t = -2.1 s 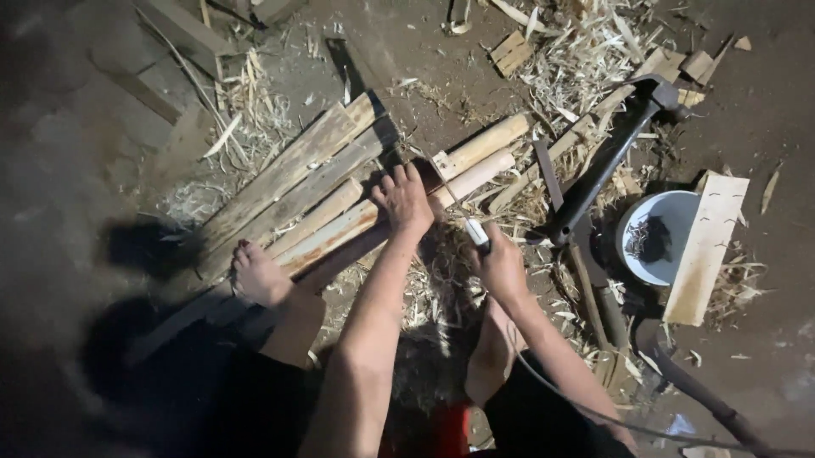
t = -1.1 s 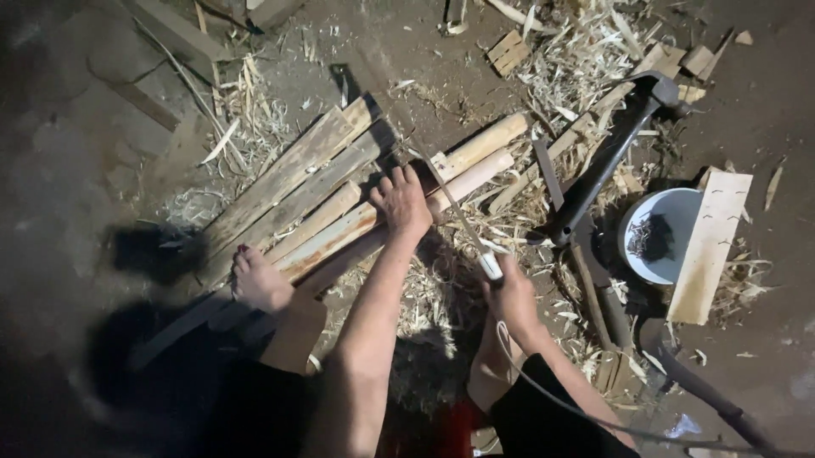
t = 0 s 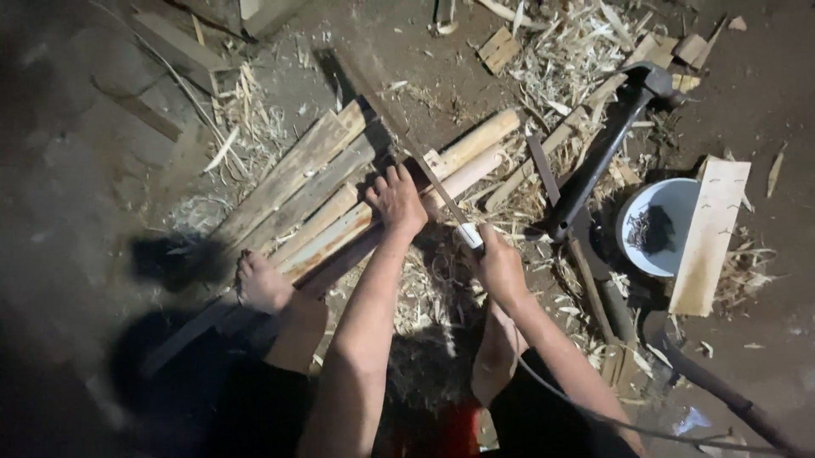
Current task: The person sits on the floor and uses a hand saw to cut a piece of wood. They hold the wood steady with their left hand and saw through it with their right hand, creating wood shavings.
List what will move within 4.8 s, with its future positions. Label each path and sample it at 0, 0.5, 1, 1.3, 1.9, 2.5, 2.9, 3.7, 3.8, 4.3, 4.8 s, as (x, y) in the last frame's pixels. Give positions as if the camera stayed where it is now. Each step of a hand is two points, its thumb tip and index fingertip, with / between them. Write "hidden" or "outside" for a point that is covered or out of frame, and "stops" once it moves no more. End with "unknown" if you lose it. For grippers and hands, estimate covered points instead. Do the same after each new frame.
hand saw with black and white handle: (424, 169) (421, 163) (432, 177) (456, 209) (459, 217) (458, 215) (444, 193) (447, 196) (423, 165) (432, 172) (452, 203)
right hand: (465, 253)/(476, 238) (462, 247)/(471, 232) (469, 261)/(477, 239) (494, 295)/(502, 271) (497, 306)/(509, 278) (492, 296)/(505, 267) (473, 274)/(483, 248) (479, 277)/(489, 252) (461, 250)/(469, 223) (463, 252)/(473, 227) (487, 284)/(495, 254)

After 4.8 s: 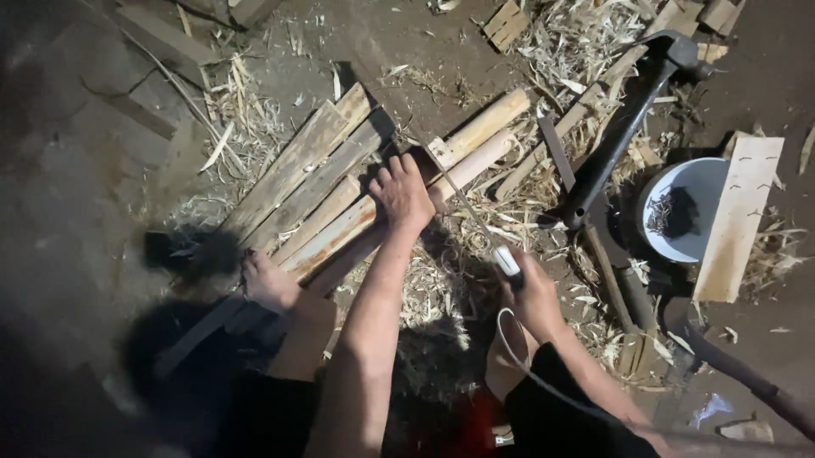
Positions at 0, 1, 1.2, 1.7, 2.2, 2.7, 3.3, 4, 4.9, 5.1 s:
hand saw with black and white handle: (460, 196) (465, 204) (445, 176) (456, 188) (467, 207) (469, 209) (452, 187) (437, 166) (448, 179) (455, 185)
right hand: (500, 281)/(507, 248) (507, 289)/(515, 261) (484, 265)/(491, 235) (497, 276)/(503, 244) (510, 287)/(517, 259) (511, 290)/(520, 260) (494, 272)/(501, 237) (483, 248)/(488, 214) (486, 264)/(494, 233) (490, 270)/(497, 240)

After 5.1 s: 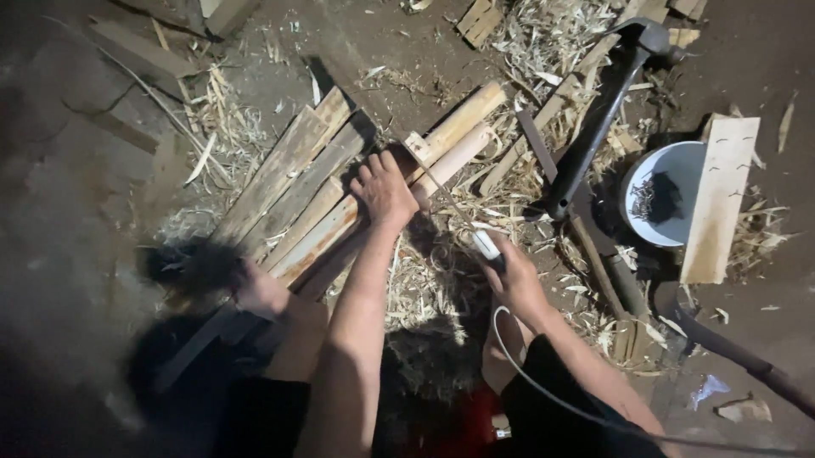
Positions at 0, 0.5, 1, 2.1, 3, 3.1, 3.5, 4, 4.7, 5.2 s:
hand saw with black and white handle: (437, 183) (414, 159) (419, 163) (432, 172) (435, 176) (427, 168) (431, 173) (440, 180) (437, 183) (433, 178)
right hand: (477, 266)/(482, 236) (461, 239)/(465, 208) (460, 233)/(468, 211) (472, 243)/(477, 219) (473, 247)/(477, 221) (463, 239)/(468, 217) (461, 241)/(470, 222) (472, 245)/(481, 226) (469, 252)/(476, 228) (465, 253)/(472, 227)

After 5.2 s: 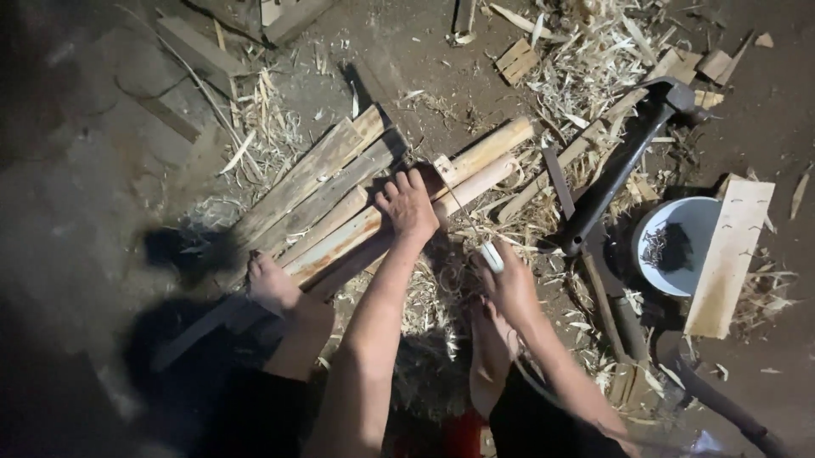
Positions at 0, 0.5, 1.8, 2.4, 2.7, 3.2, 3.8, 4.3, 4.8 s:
hand saw with black and white handle: (455, 198) (448, 190) (430, 165) (453, 195) (466, 219) (473, 232) (456, 202) (455, 200) (461, 213)
right hand: (476, 274)/(486, 250) (473, 263)/(484, 244) (471, 252)/(479, 232) (473, 265)/(484, 247) (498, 299)/(507, 277) (506, 315)/(516, 289) (490, 283)/(496, 261) (483, 275)/(490, 256) (495, 295)/(504, 271)

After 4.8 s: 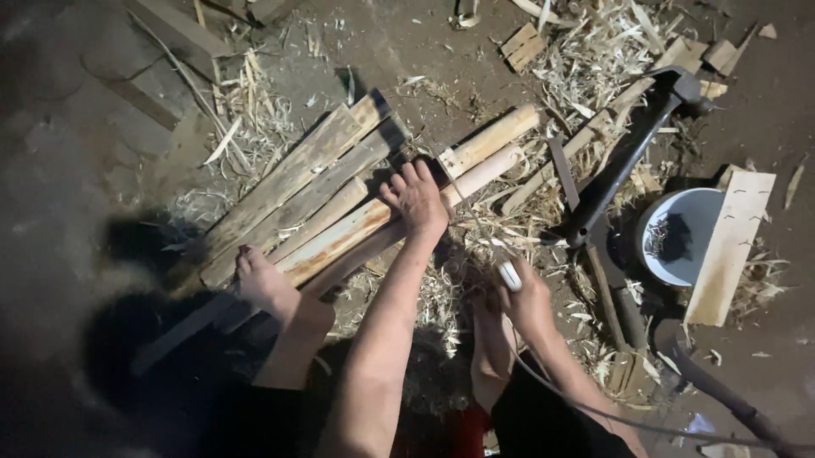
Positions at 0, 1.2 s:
hand saw with black and white handle: (466, 206) (373, 329)
left hand: (440, 201)/(421, 169) outside/(365, 395)
right hand: (501, 289)/(509, 265) outside

